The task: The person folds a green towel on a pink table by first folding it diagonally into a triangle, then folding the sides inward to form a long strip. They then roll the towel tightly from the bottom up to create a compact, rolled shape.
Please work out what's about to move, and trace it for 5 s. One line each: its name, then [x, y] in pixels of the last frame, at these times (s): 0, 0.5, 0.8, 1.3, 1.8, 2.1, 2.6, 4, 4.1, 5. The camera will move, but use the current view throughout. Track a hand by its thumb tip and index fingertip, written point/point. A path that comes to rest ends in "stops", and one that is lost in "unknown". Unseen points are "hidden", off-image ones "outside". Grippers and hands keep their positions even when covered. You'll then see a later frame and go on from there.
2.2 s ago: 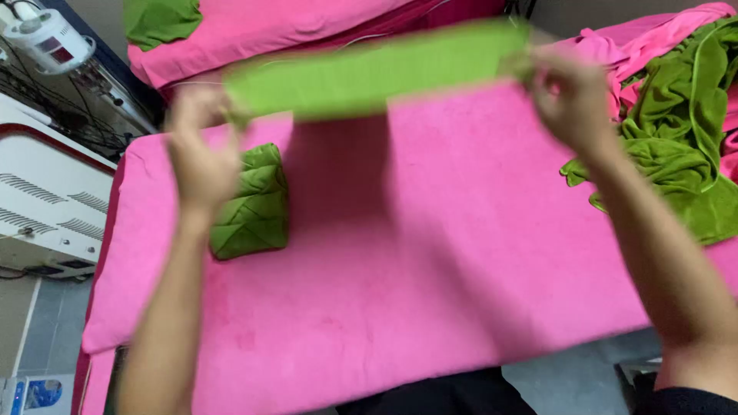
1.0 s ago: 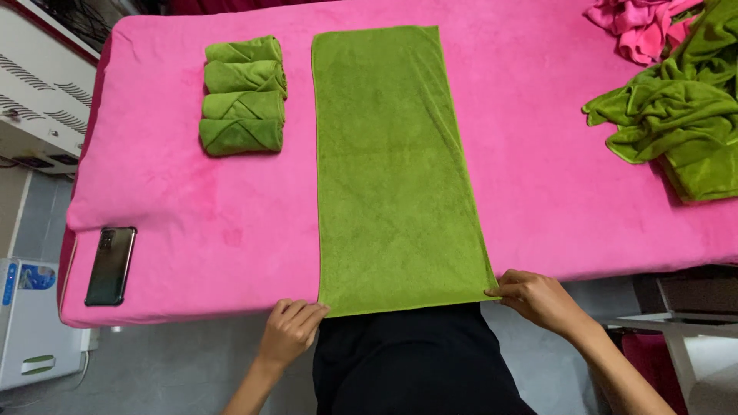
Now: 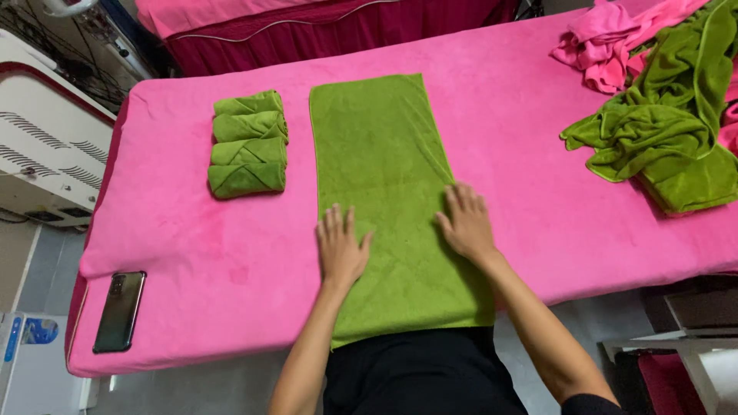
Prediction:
green towel: [392, 207] [391, 212] [391, 216] [387, 209] [383, 186] [383, 178] [380, 175] [380, 181] [379, 179] [386, 169]
left hand: [373, 230]/[351, 207] [356, 199]/[333, 181] [392, 191]/[377, 172] [366, 162]/[350, 145] [349, 125]/[326, 112] [365, 111]/[348, 101] [345, 99]/[325, 90] [313, 98]/[313, 94] [317, 92]/[317, 90] [442, 146]/[443, 144]
right hand: [435, 213]/[445, 187] [426, 183]/[436, 163] [390, 188]/[395, 168] [398, 161]/[405, 139] [399, 118]/[410, 101] [387, 105]/[396, 93] [392, 91]/[398, 81] [416, 90]/[416, 78] [416, 90]/[420, 76] [433, 65]/[424, 77]

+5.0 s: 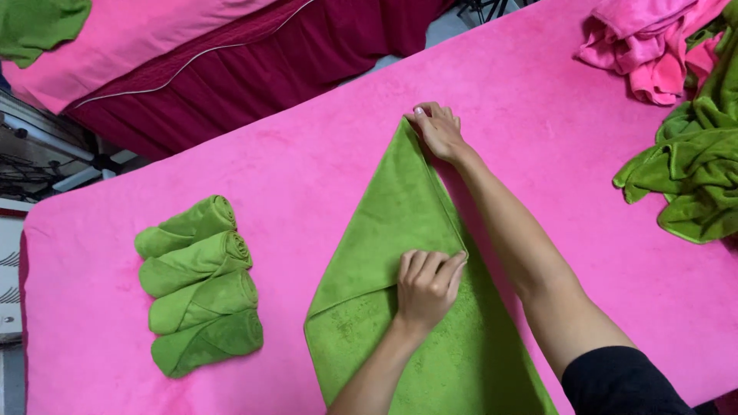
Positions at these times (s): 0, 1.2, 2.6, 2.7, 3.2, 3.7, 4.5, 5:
green towel: [386, 288] [393, 284] [407, 287] [417, 282] [428, 347] [430, 359] [436, 311] [437, 312]
left hand: [462, 260]/[463, 256] [475, 260]/[474, 259] [443, 275]/[444, 264] [439, 280]/[436, 260] [325, 339]/[323, 331] [311, 344]/[312, 340] [444, 172]/[418, 148] [452, 162]/[424, 140]
right hand: [416, 108]/[405, 117] [405, 122]/[403, 110] [408, 108]/[407, 106] [414, 121]/[415, 109] [474, 285]/[468, 251] [481, 278]/[471, 261] [486, 282]/[475, 268] [486, 280]/[475, 268]

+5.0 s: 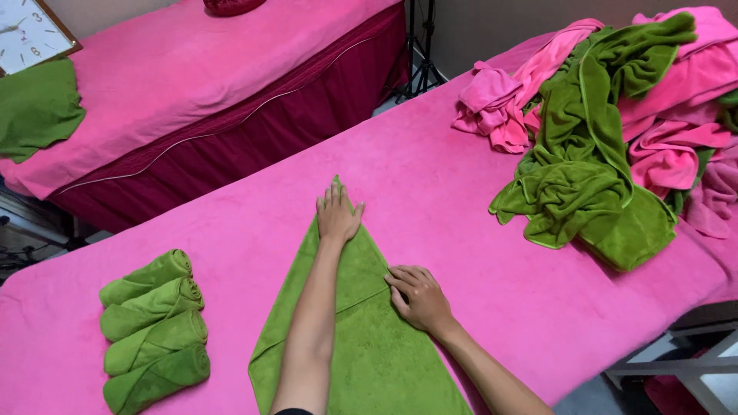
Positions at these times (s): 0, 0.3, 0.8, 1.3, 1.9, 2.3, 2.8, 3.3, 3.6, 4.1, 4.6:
green towel: [360, 323] [353, 330] [358, 361] [356, 377] [358, 369] [358, 364] [355, 343] [356, 321] [354, 326] [355, 349] [357, 359]
left hand: [364, 201]/[345, 187] [354, 244]/[330, 225] [306, 335]/[279, 311] [308, 349]/[281, 323] [310, 350]/[285, 328] [309, 350]/[275, 330] [359, 242]/[342, 221] [365, 197]/[338, 181] [362, 199]/[335, 181] [351, 270]/[326, 246] [324, 331]/[297, 305]
right hand: [393, 288]/[385, 280] [389, 285]/[384, 279] [390, 285]/[382, 276] [359, 294]/[356, 269] [353, 308]/[357, 274] [356, 317]/[358, 280] [361, 314]/[357, 280] [370, 320]/[362, 285] [371, 319]/[362, 285] [367, 316]/[360, 285] [366, 313]/[359, 283]

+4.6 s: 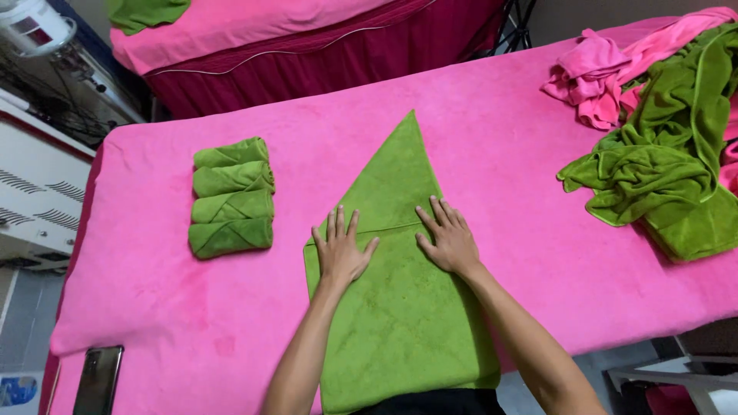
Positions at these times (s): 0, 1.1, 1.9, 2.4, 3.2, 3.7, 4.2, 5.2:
green towel: [398, 271] [386, 268] [393, 267] [390, 269] [388, 274] [385, 278] [397, 275] [418, 253]
left hand: [377, 238]/[356, 212] [324, 408]/[311, 397] [322, 408]/[311, 396] [331, 407]/[328, 395] [334, 408]/[334, 404] [331, 414]/[331, 409] outside [481, 389]/[481, 390]
right hand: [416, 236]/[416, 209] [475, 353]/[485, 321] [501, 370]/[507, 359] [382, 273]/[375, 269] [309, 229]/[301, 232] [314, 230]/[306, 231] [325, 222]/[319, 224] [434, 206]/[434, 201]

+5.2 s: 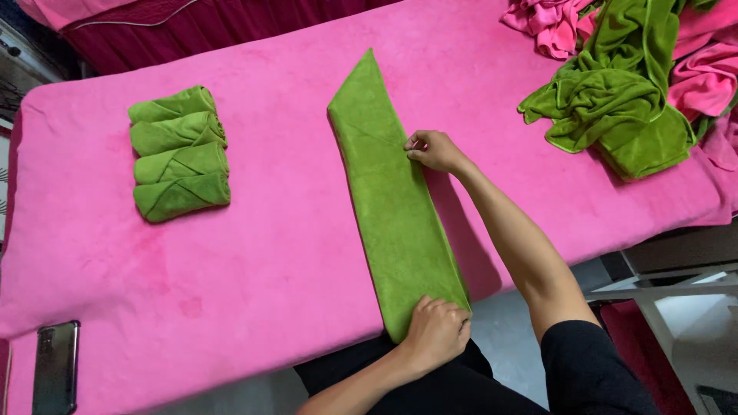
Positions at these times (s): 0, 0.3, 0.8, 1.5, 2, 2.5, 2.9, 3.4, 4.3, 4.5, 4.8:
green towel: [394, 202] [394, 200] [394, 195] [396, 198] [397, 195] [395, 195] [403, 210] [396, 221] stops
left hand: [466, 323]/[466, 324] [467, 321]/[461, 325] [469, 317]/[466, 326] [392, 351]/[386, 338] [407, 340]/[406, 349] [405, 347]/[397, 358] [362, 219]/[362, 217] [350, 124]/[346, 126] [360, 133]/[345, 131] [347, 140]/[341, 132] [346, 132]/[338, 131]
right hand: [407, 154]/[406, 149] [405, 156]/[406, 151] [407, 156]/[408, 153] [433, 235]/[449, 234] [453, 279]/[475, 280] [469, 296]/[476, 291] [396, 197]/[401, 167] stops

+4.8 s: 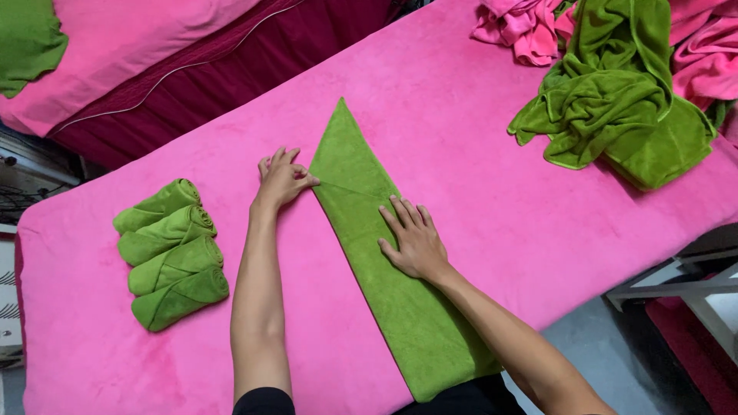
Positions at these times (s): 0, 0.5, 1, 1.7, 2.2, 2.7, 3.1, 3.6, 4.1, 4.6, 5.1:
green towel: [387, 263] [387, 262] [385, 262] [392, 267] [388, 272] [392, 262] [392, 252] [386, 248] [298, 281] [360, 270] [353, 279]
left hand: [321, 181]/[314, 179] [352, 198]/[344, 183] [357, 193]/[322, 175] [390, 265]/[372, 236] [426, 414]/[411, 369] [419, 413]/[420, 406] [433, 405]/[431, 404] outside/[438, 408] outside [414, 367]/[418, 365] [273, 178]/[271, 192]
right hand: [380, 241]/[379, 209] [374, 242]/[375, 209] [375, 243]/[376, 210] [386, 236]/[375, 212] [380, 240]/[376, 212] [323, 254]/[325, 236] [324, 204]/[325, 188] [325, 185]/[323, 174] [259, 172]/[242, 138] [352, 194]/[349, 160] [370, 220]/[367, 199]

